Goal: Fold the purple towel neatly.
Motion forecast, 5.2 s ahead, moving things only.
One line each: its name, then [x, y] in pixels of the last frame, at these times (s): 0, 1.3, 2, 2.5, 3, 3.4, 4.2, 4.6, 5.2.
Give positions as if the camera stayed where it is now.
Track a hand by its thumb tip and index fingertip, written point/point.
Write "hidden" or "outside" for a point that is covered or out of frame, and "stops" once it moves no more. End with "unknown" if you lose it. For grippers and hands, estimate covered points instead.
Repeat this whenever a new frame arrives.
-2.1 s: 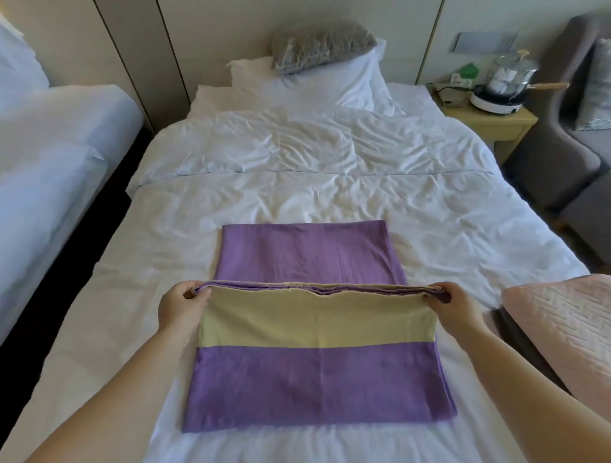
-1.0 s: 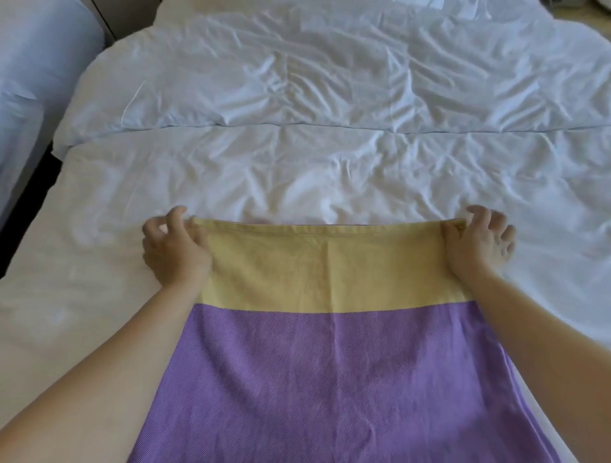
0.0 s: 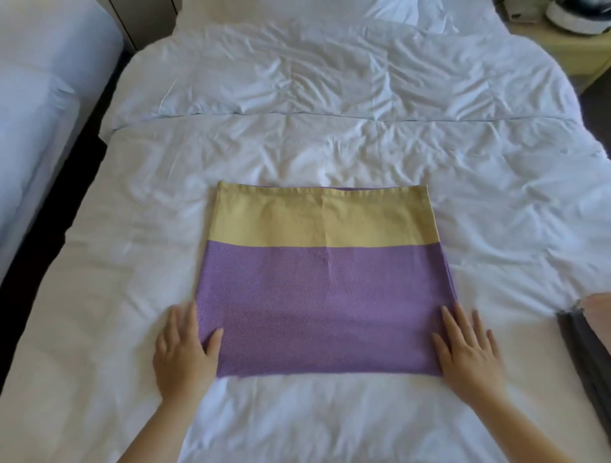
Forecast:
purple towel with yellow band: [327, 279] [388, 279] [394, 282] [389, 281] [386, 283] [388, 282] [396, 275] [395, 279] [431, 349]
left hand: [218, 330]/[191, 308] [463, 359]/[458, 335] [342, 380]/[355, 343] [366, 282]/[352, 255] [360, 245]/[351, 222] [366, 230]/[356, 207] [359, 296]/[331, 286] [357, 326]/[345, 341] [415, 434]/[390, 422]
right hand: [436, 335]/[445, 308] [487, 358]/[477, 355] [468, 356]/[481, 354] [413, 264]/[425, 246] [427, 218]/[422, 219] [416, 189]/[419, 190] [440, 294]/[451, 289] [446, 336]/[459, 335] [529, 419]/[547, 417]

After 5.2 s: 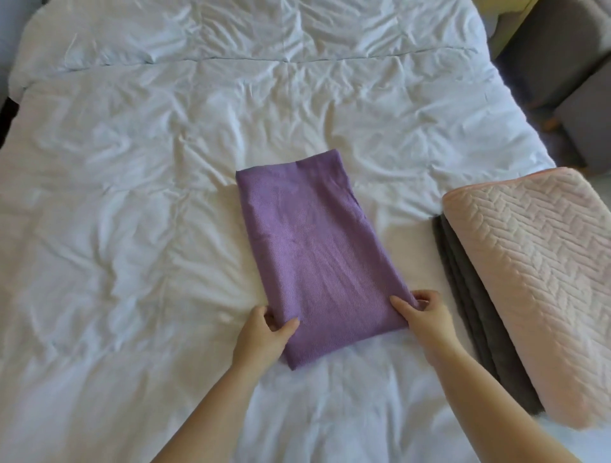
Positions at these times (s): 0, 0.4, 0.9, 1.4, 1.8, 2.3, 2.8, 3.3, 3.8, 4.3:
purple towel with yellow band: [317, 254] [319, 255] [298, 273] [284, 282] [294, 303] [292, 300] [292, 299] [292, 299] [295, 300] [305, 307]
left hand: [297, 319]/[280, 315] [269, 209]/[256, 217] [215, 263]/[198, 260] [187, 260]/[184, 270] [203, 292]/[189, 292] [216, 215]/[215, 224] [262, 265]/[263, 237] [257, 299]/[257, 265] [206, 296]/[183, 295] [220, 268]/[213, 252]
right hand: [389, 296]/[406, 295] [376, 305]/[386, 303] [390, 273]/[394, 272] [363, 309]/[369, 319] [382, 302]/[398, 303] [386, 243]/[390, 247] [310, 272]/[320, 245] [325, 308]/[346, 277] [375, 305]/[404, 293] [382, 308]/[403, 317]

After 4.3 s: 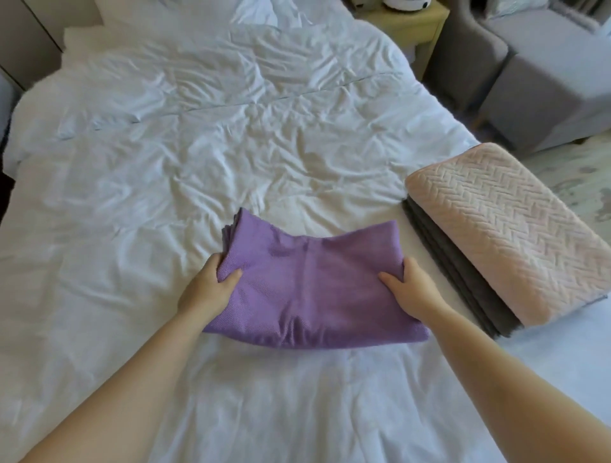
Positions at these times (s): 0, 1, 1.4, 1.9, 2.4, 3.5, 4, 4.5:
purple towel with yellow band: [317, 286] [528, 230] [526, 226] [525, 231] [506, 230] [530, 206] [545, 205] [545, 205]
left hand: [239, 267]/[230, 256] [468, 153]/[462, 146] [500, 132]/[476, 144] [495, 134]/[495, 112] [513, 180]/[513, 158] [452, 130]/[438, 140] [515, 203]/[528, 189] [551, 197]/[570, 180]
right hand: [380, 272]/[398, 275] [607, 281]/[610, 295] outside outside [586, 242]/outside [593, 270]/outside [520, 232]/[557, 222] [564, 210]/[604, 202]

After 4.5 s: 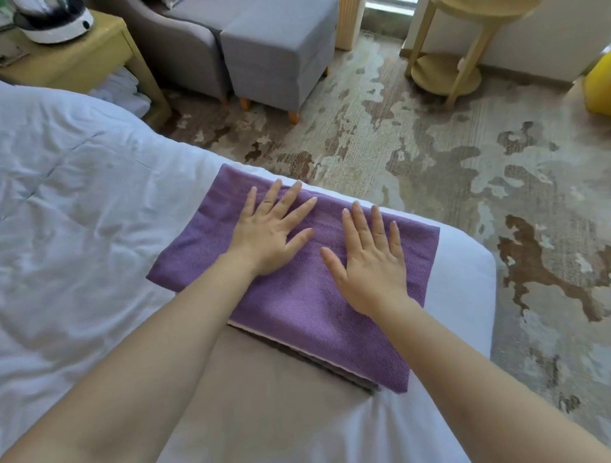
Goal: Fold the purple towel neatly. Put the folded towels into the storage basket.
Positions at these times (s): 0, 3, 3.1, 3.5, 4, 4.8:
purple towel with yellow band: [305, 272] hidden outside outside outside outside
pink quilted towel: [291, 347] hidden outside outside outside outside
dark grey towel: [305, 360] hidden outside outside outside outside

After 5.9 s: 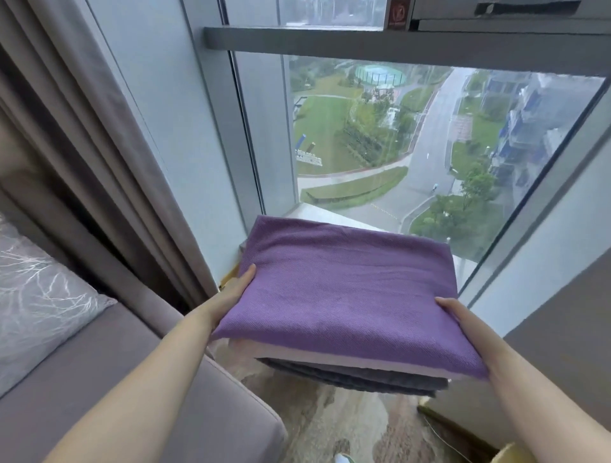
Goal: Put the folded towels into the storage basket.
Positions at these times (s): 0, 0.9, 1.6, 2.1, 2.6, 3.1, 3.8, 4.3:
purple towel with yellow band: [346, 291] [329, 215] [316, 273] [312, 293] [317, 312] [316, 320] stops
pink quilted towel: [334, 360] [307, 231] [291, 285] [290, 308] [298, 324] [299, 331] [298, 323] [297, 323]
dark grey towel: [348, 379] [316, 256] [304, 303] [305, 325] [311, 340] hidden hidden hidden
left hand: [258, 263]/[269, 273] [287, 192]/[287, 208] [285, 252]/[286, 261] [286, 282]/[284, 277] [298, 303]/[292, 294] [297, 313]/[292, 304] [298, 311]/[305, 290] [283, 316]/[303, 295]
right hand: [429, 299]/[417, 307] [380, 221]/[379, 237] [352, 286]/[350, 293] [342, 302]/[344, 308] [337, 319]/[339, 326] [335, 326]/[335, 330] [326, 324]/[342, 307] [335, 346]/[348, 316]

